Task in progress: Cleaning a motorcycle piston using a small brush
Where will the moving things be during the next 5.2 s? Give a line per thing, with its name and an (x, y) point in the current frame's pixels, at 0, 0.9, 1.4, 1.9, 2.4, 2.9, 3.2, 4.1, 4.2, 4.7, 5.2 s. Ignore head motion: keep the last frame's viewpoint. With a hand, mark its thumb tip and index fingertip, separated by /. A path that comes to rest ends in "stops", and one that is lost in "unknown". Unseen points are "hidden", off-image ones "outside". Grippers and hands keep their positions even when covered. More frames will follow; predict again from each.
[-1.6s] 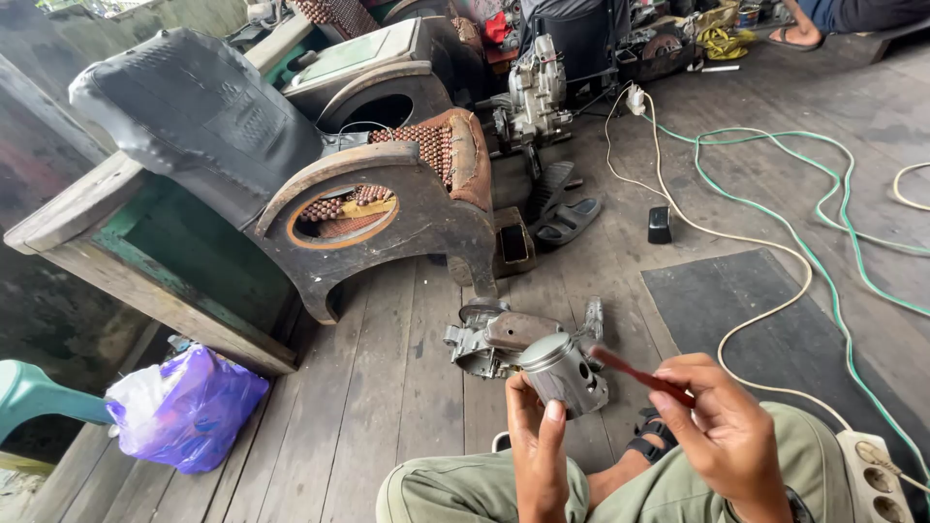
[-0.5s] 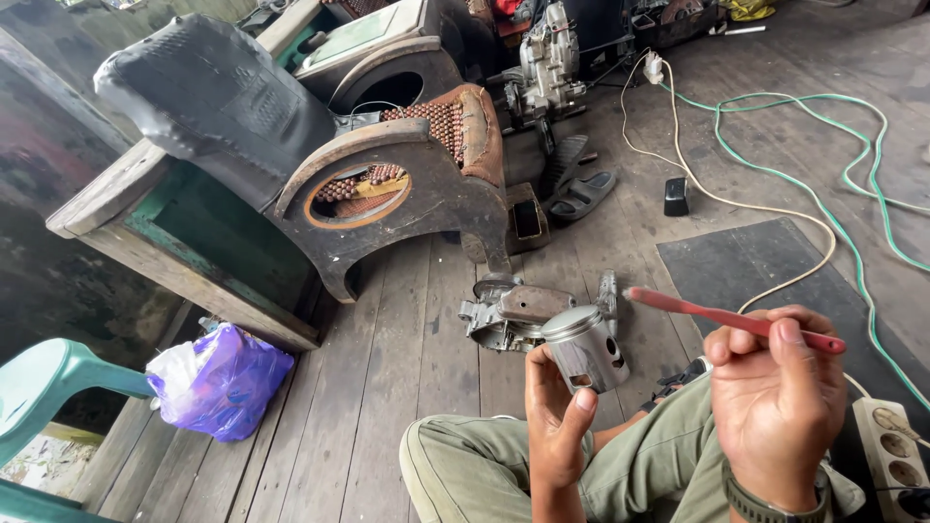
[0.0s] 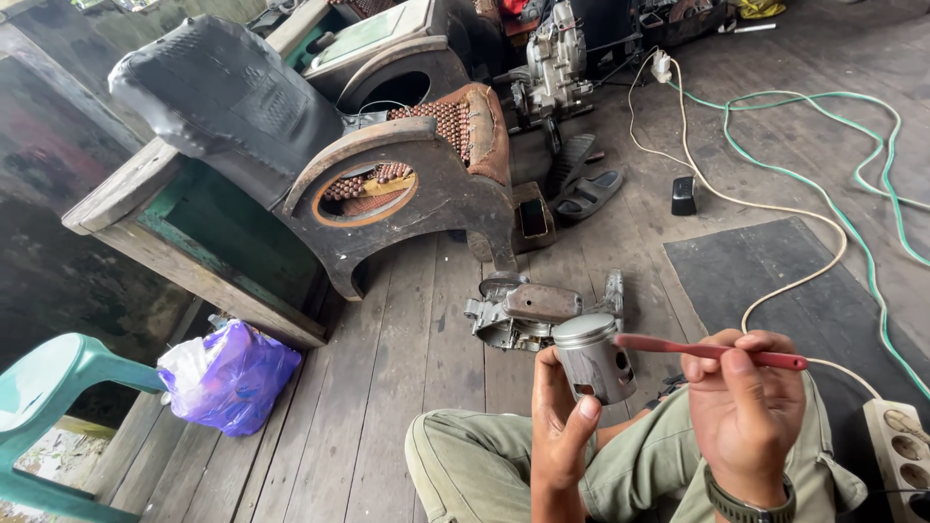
small red brush: (708, 352) (696, 359) (679, 369) (676, 377) (691, 364) (700, 361) (691, 366) (689, 365) (674, 374) (680, 377) (692, 372)
left hand: (593, 401)/(581, 349) (584, 401)/(573, 356) (597, 408)/(584, 361) (608, 407)/(589, 368) (598, 408)/(583, 368) (588, 406)/(575, 362) (595, 408)/(581, 365) (584, 406)/(568, 363) (600, 411)/(588, 370) (598, 409)/(585, 371) (590, 410)/(580, 368)
right hand: (731, 361)/(746, 344) (715, 367)/(713, 351) (704, 373)/(694, 356) (701, 378)/(686, 369) (715, 370)/(703, 355) (725, 364)/(713, 349) (714, 373)/(703, 357) (714, 372)/(702, 358) (695, 381)/(680, 364) (701, 382)/(686, 365) (713, 377)/(697, 356)

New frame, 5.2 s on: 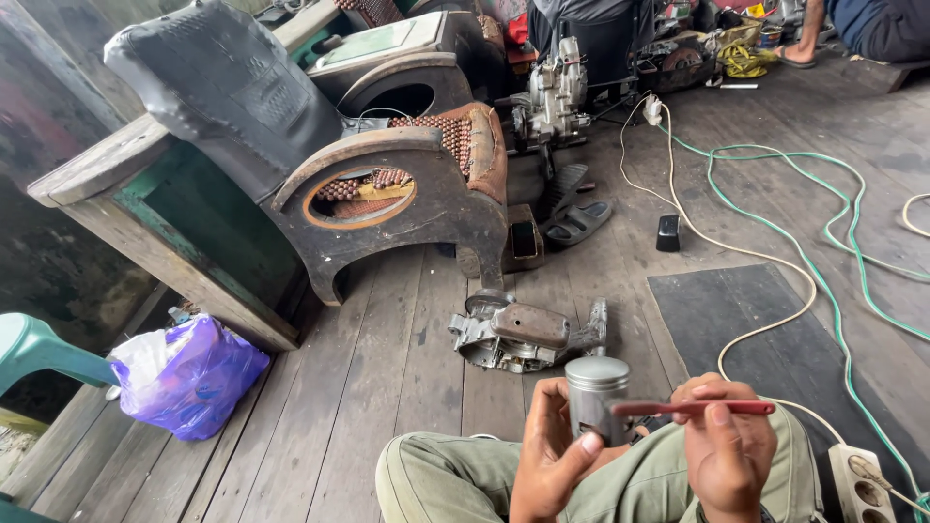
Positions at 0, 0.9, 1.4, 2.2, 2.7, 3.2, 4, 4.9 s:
silver metal piston: (599, 400) (610, 400) (606, 399) (587, 399) (588, 399) (563, 393) (579, 398) (596, 406)
small red brush: (692, 408) (700, 408) (704, 409) (683, 411) (671, 420) (673, 409) (689, 402) (685, 413)
left hand: (595, 443)/(584, 397) (610, 441)/(597, 396) (605, 440)/(593, 397) (586, 443)/(577, 391) (590, 444)/(574, 385) (572, 436)/(562, 375) (570, 431)/(568, 382) (574, 438)/(585, 384)
right hand: (713, 414)/(698, 393) (722, 415)/(709, 390) (725, 415)/(714, 390) (704, 415)/(692, 393) (690, 426)/(675, 406) (695, 418)/(681, 405) (713, 410)/(697, 397) (707, 417)/(688, 415)

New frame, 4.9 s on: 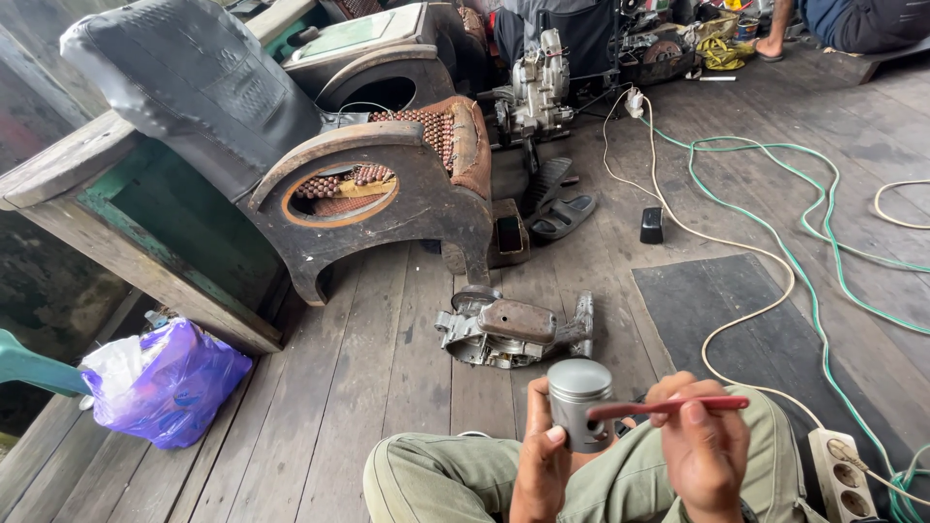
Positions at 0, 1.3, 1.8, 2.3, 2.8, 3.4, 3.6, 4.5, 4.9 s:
small red brush: (668, 407) (653, 415) (672, 400) (653, 415) (645, 422) (668, 407) (664, 411) (663, 409) (659, 421)
left hand: (560, 436)/(571, 380) (553, 406)/(587, 384) (535, 406)/(576, 372) (535, 406)/(582, 373) (542, 408)/(591, 378) (535, 407)/(576, 373) (547, 406)/(591, 373) stops
right hand: (690, 410)/(672, 408) (671, 416)/(656, 404) (691, 405)/(681, 394) (673, 417)/(657, 408) (668, 423)/(653, 415) (688, 411)/(676, 401) (681, 416)/(671, 408) (684, 412)/(681, 399) (679, 420)/(672, 410)

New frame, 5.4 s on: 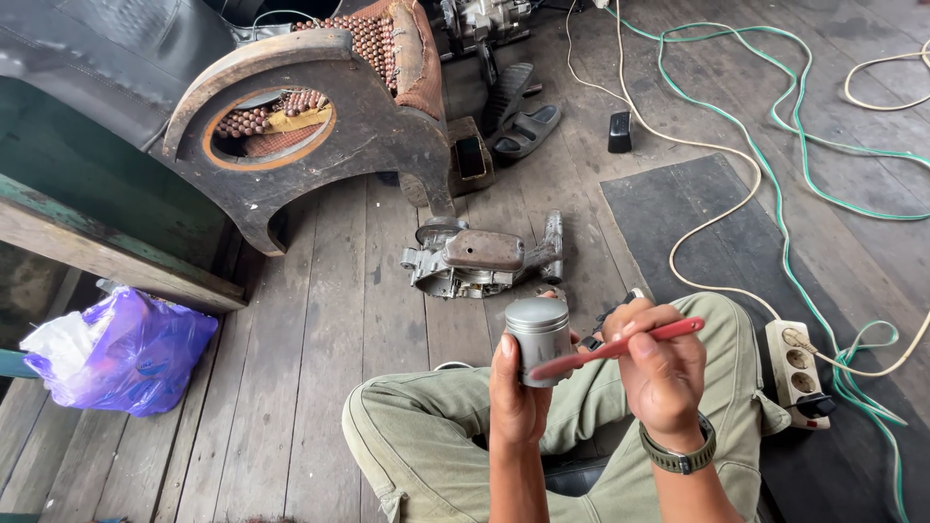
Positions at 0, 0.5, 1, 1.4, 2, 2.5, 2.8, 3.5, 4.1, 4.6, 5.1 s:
small red brush: (618, 349) (627, 329) (630, 328) (614, 341) (612, 339) (630, 328) (614, 338) (606, 349) (609, 344) (623, 330) (609, 347)
left hand: (507, 338)/(547, 297) (505, 338)/(542, 298) (511, 343)/(536, 294) (520, 345)/(541, 293) (512, 336)/(550, 303) (492, 334)/(533, 302) (494, 335)/(547, 308) (493, 335)/(551, 309) (489, 334)/(550, 299) (484, 333)/(544, 299) (493, 338)/(544, 293)
right hand: (637, 344)/(630, 335) (650, 337)/(649, 316) (657, 331)/(650, 317) (642, 341)/(634, 326) (638, 332)/(627, 326) (653, 324)/(644, 317) (634, 336)/(628, 327) (626, 345)/(618, 334) (629, 338)/(621, 332) (647, 330)/(639, 321) (632, 343)/(620, 333)

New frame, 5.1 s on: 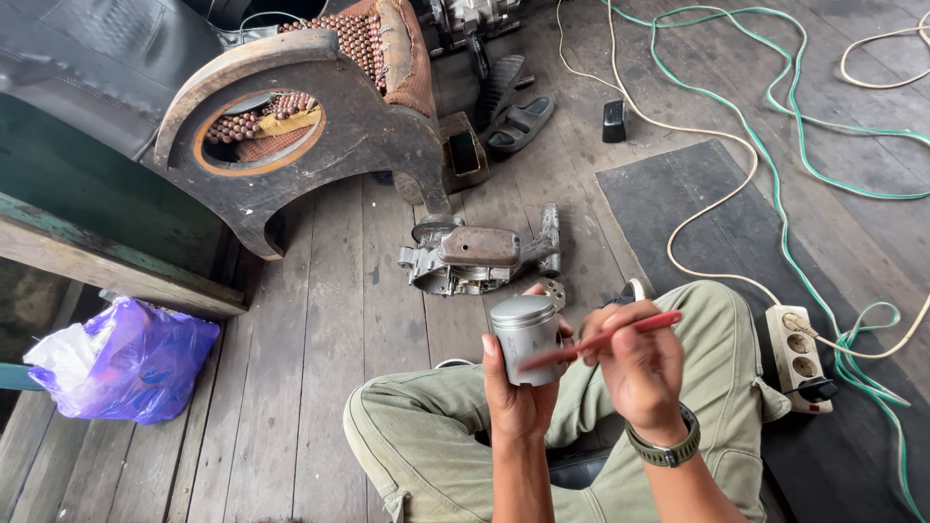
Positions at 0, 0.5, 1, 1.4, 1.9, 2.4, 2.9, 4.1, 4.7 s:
small red brush: (599, 341) (591, 339) (655, 305) (620, 326) (615, 327) (592, 343) (609, 333) (614, 281) (570, 321)
left hand: (485, 335)/(535, 288) (466, 338)/(519, 288) (476, 338)/(506, 281) (482, 329)/(503, 278) (489, 327)/(516, 278) (491, 326)/(518, 278) (484, 324)/(515, 277) (488, 322)/(517, 277) (480, 325)/(517, 279)
right hand: (622, 336)/(609, 326) (603, 342)/(601, 324) (674, 310)/(676, 296) (632, 329)/(634, 315) (626, 328)/(626, 313) (602, 343)/(598, 328) (623, 331)/(622, 318) (652, 339)/(615, 286) (578, 334)/(580, 317)

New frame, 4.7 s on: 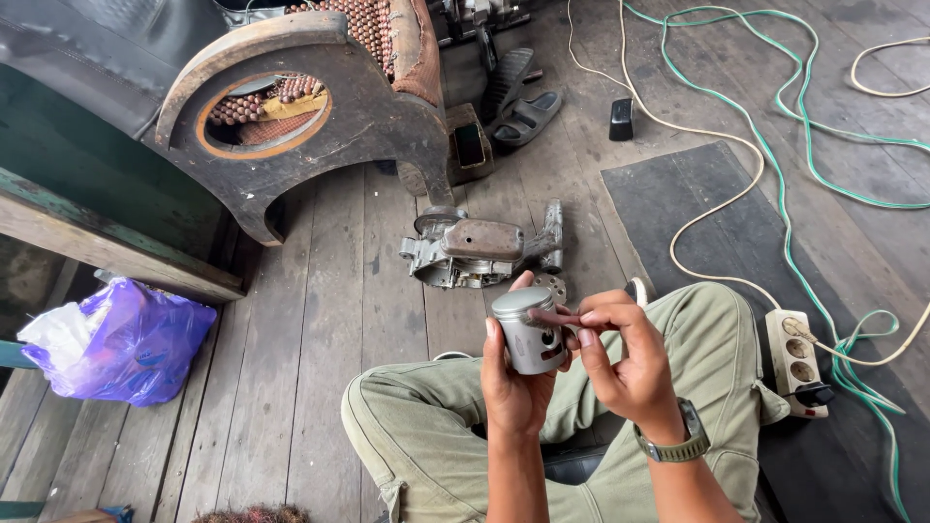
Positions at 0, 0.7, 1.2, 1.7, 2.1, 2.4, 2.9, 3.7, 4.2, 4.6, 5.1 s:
small red brush: (578, 320) (585, 326) (586, 309) (587, 334) (601, 318) (588, 331) (600, 313) (621, 306) (644, 290) (632, 304) (636, 307)
left hand: (487, 320)/(525, 275) (492, 315)/(538, 275) (489, 312)/(534, 273) (491, 321)/(533, 274) (496, 322)/(535, 275) (501, 319)/(540, 272) (489, 321)/(526, 274) (485, 323)/(519, 276) (497, 321)/(531, 275) (508, 324)/(533, 277) (499, 321)/(528, 277)
right hand: (586, 333)/(589, 316) (588, 340)/(591, 321) (598, 321)/(595, 302) (599, 347)/(599, 325) (612, 329)/(614, 312) (597, 340)/(599, 322) (614, 326)/(608, 304) (653, 317)/(661, 301) (680, 293)/(669, 281) (657, 301)/(650, 295) (654, 302)/(646, 295)

